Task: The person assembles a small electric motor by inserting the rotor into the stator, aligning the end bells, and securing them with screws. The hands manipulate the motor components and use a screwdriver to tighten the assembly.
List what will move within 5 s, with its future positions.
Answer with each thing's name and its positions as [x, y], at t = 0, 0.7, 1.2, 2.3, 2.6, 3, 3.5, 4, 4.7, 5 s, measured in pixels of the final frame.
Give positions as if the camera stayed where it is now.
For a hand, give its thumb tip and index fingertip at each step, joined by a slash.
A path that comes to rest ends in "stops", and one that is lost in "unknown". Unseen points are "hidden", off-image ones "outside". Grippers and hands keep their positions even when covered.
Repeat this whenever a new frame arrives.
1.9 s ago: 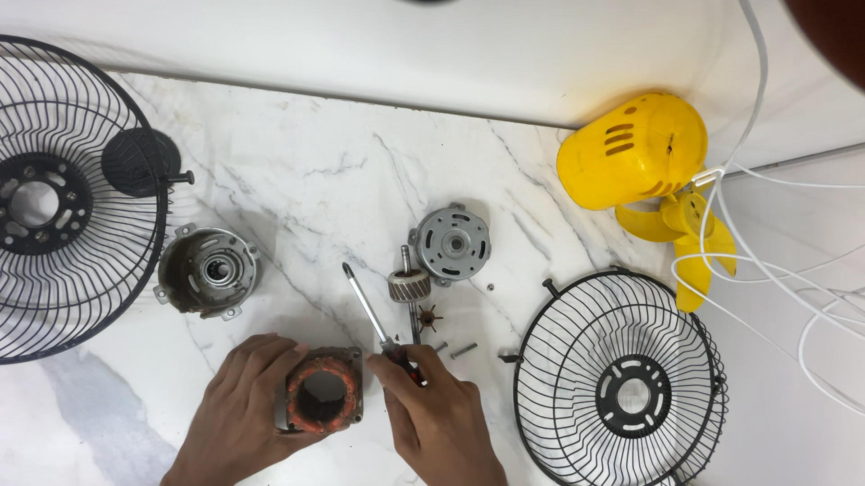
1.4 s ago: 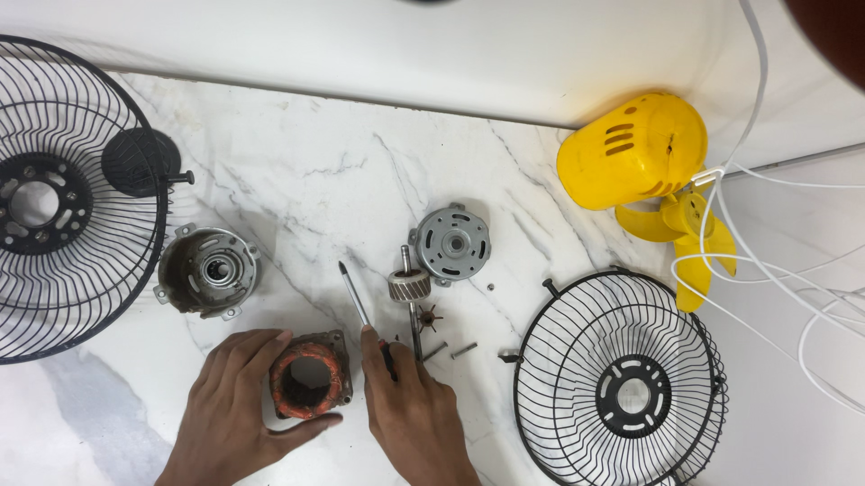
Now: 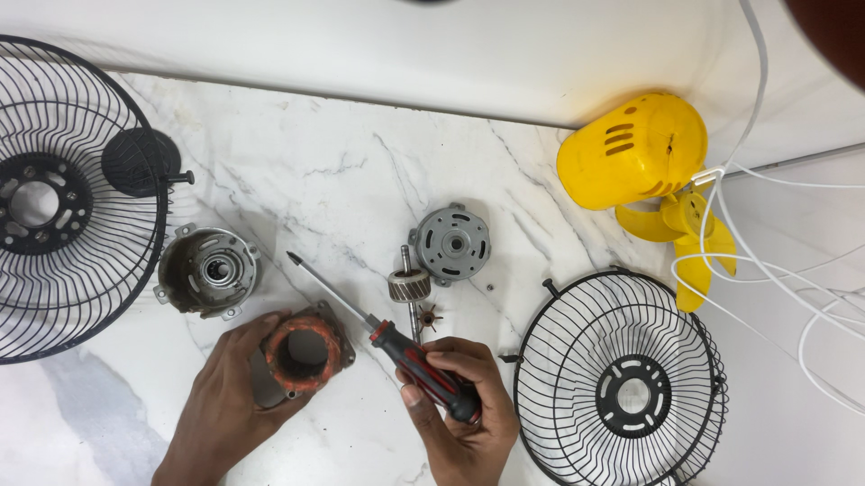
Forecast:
red and black screwdriver: [384, 333] [443, 315] [433, 325] [431, 323] [430, 324] [425, 327] [409, 312] [370, 302] stops
deep metal end bell: [208, 271] [208, 286] [180, 347] [215, 297] [208, 299] [205, 309] stops
left hand: [316, 386]/[270, 315] [218, 339]/[219, 320] [115, 350]/[132, 351] [241, 350]/[209, 309] [247, 340]/[214, 281] [237, 347]/[217, 305] [238, 341]/[227, 302] stops
right hand: [407, 384]/[430, 358] [493, 332]/[513, 319] [485, 344]/[505, 330] [476, 345]/[500, 332] [469, 346]/[496, 333] [465, 350]/[493, 334] [417, 358]/[450, 346] [369, 356]/[382, 344] [387, 349]/[400, 337] [406, 335]/[423, 328]

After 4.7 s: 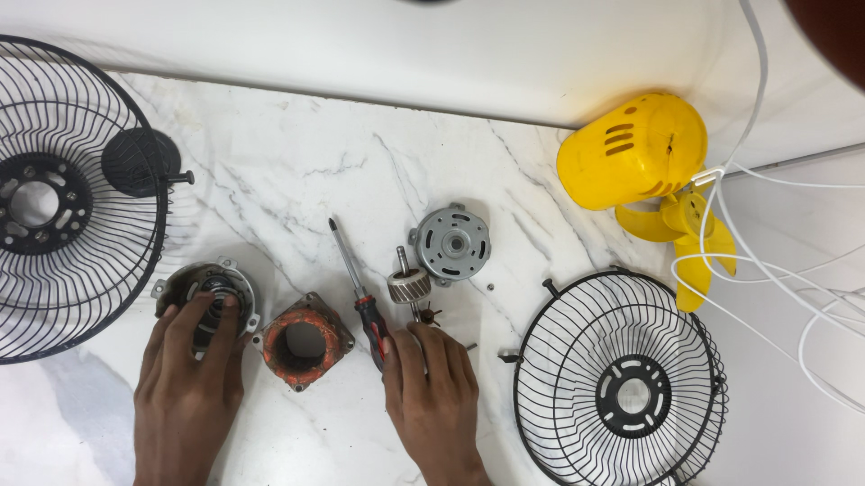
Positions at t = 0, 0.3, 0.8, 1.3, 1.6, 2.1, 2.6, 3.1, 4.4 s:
copper-wound stator: [303, 343] [303, 343] [303, 343] [307, 338] [308, 338] [285, 366] [284, 370] [283, 392] [278, 401]
rotor with steel shaft: [408, 288] [408, 287] [413, 283] [398, 293] [400, 293] [368, 344] [353, 365] [333, 380] [323, 389]
left hand: [237, 343]/[229, 307] [237, 338]/[229, 305] [243, 341]/[201, 307] [298, 387]/[250, 338] [319, 379]/[252, 324] [304, 397]/[220, 349] [304, 410]/[261, 327] [297, 435]/[279, 350] [294, 439]/[282, 358]
right hand: [388, 347]/[401, 335] [407, 333]/[424, 327] [425, 334]/[434, 312] [430, 332]/[419, 316] [418, 337]/[401, 326] [404, 360]/[394, 350] [425, 398]/[394, 363] [413, 405]/[381, 370] [367, 399]/[359, 377]

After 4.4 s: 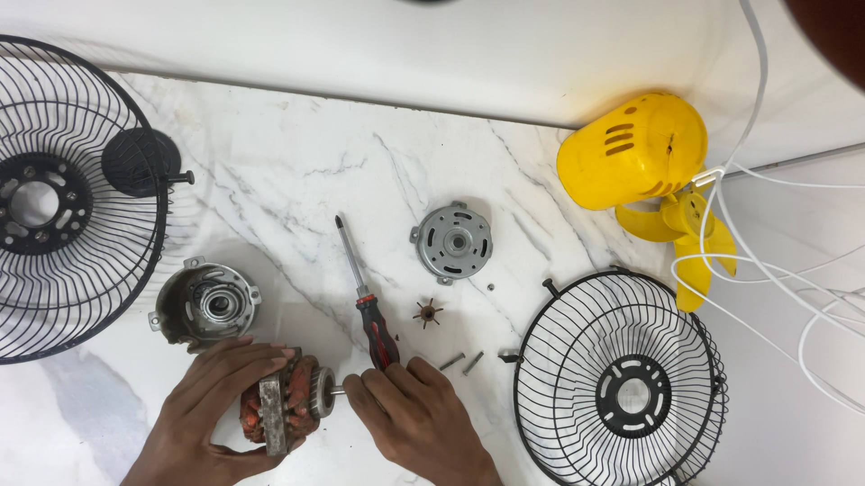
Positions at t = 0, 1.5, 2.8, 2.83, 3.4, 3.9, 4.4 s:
copper-wound stator: [278, 404] [266, 428] [291, 411] [289, 411] [283, 427] [262, 432] [278, 421]
rotor with steel shaft: [323, 392] [306, 429] [331, 403] [331, 403] [322, 416] [306, 432] [320, 415]
left hand: [295, 441]/[283, 360] [291, 466]/[277, 365] [308, 454]/[301, 366] [307, 453]/[299, 367] [300, 462]/[294, 384] [282, 480]/[279, 373] [292, 460]/[287, 388]
right hand: [367, 401]/[359, 380] [339, 430]/[322, 396] [365, 415]/[364, 401] [365, 416]/[363, 403] [366, 432]/[360, 421] [352, 435]/[339, 419] [359, 434]/[353, 409]

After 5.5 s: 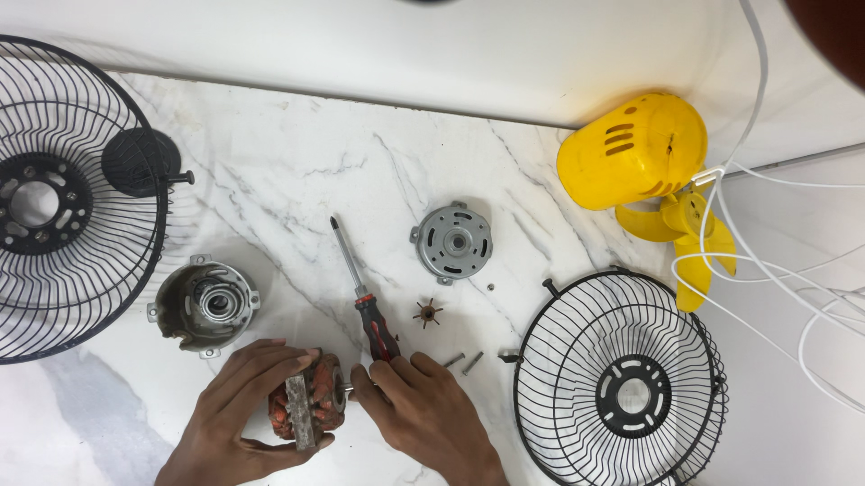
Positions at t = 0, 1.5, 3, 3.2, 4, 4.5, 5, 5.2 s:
copper-wound stator: [301, 402] [282, 385] [267, 368] [286, 375] [298, 394] [312, 412] [316, 421] [322, 424]
rotor with steel shaft: [338, 390] [369, 361] [320, 391] [333, 386] [335, 401] hidden hidden hidden
left hand: [331, 438]/[310, 355] [311, 421]/[266, 345] [240, 394]/[253, 334] [277, 422]/[281, 337] [308, 440]/[281, 327] [321, 450]/[297, 372] [331, 450]/[294, 386] [333, 457]/[301, 393]
right hand: [371, 393]/[366, 376] [406, 372]/[414, 365] [347, 405]/[356, 395] [358, 397]/[367, 383] [368, 425]/[348, 390] [368, 397]/[353, 384] [368, 396]/[350, 390] [361, 410]/[356, 401]

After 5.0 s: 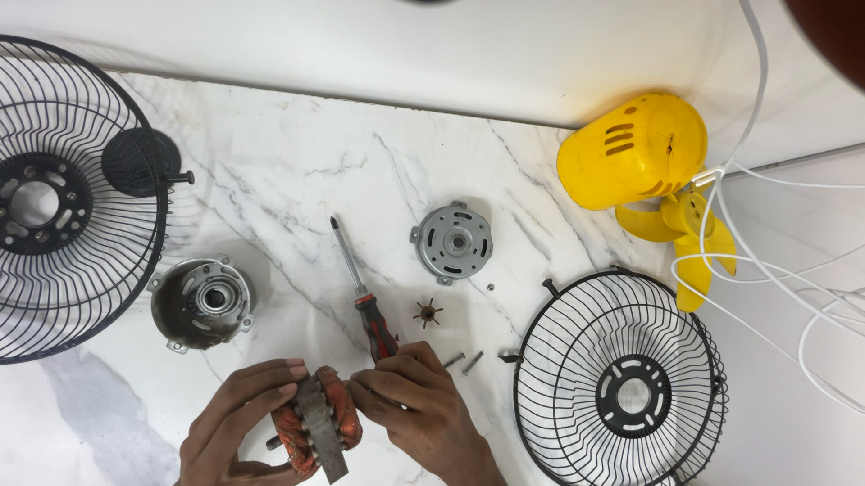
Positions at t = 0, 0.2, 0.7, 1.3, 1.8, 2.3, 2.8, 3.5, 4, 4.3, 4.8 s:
copper-wound stator: [316, 420] [322, 423] [312, 423] [303, 399] [310, 381] [299, 373] stops
rotor with steel shaft: hidden hidden [347, 400] hidden hidden [339, 365] [345, 363] stops
left hand: [331, 448]/[294, 385] [333, 456]/[301, 391] [314, 456]/[293, 393] [323, 443]/[298, 345] [321, 417]/[308, 339] [304, 414]/[291, 331] [271, 405]/[258, 347] [251, 398]/[260, 368] [262, 396]/[269, 371] [267, 402]/[275, 383] [268, 402]/[278, 379]
right hand: [368, 395]/[350, 388] [361, 409]/[356, 400] [370, 395]/[355, 385] [355, 392]/[349, 382] [362, 379]/[358, 367] [369, 378]/[359, 356] [351, 381]/[365, 338] [386, 366]/[383, 350] [389, 372]/[374, 346] stops

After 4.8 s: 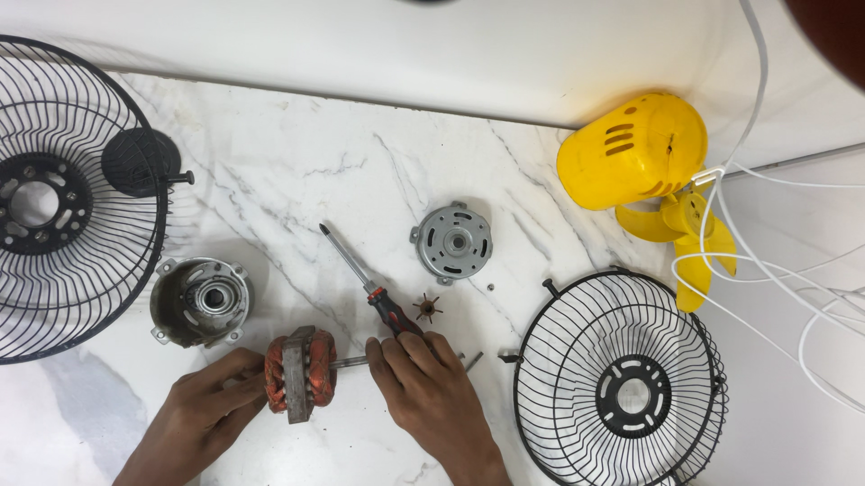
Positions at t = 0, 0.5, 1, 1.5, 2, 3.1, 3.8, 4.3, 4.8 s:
copper-wound stator: [300, 374] [300, 374] [300, 374] [300, 374] [299, 374] [308, 358] stops
slotted grey end bell: [454, 242] [454, 242] [454, 242] [454, 242] [454, 242] [454, 242] [454, 242] [461, 265] [465, 280]
left hand: [267, 404]/[277, 381] [263, 391]/[263, 365] [263, 386]/[263, 371] [266, 392]/[267, 366] [270, 398]/[279, 370] [284, 370]/[290, 350] [230, 371]/[233, 358] [251, 349]/[228, 304] [253, 344]/[237, 321]
right hand: [388, 373]/[376, 346] [384, 366]/[384, 362] [379, 368]/[381, 351] [395, 364]/[384, 356] [377, 371]/[377, 351] [361, 376]/[345, 351] [440, 334]/[429, 303] [440, 306]/[462, 263] [435, 305]/[476, 267]

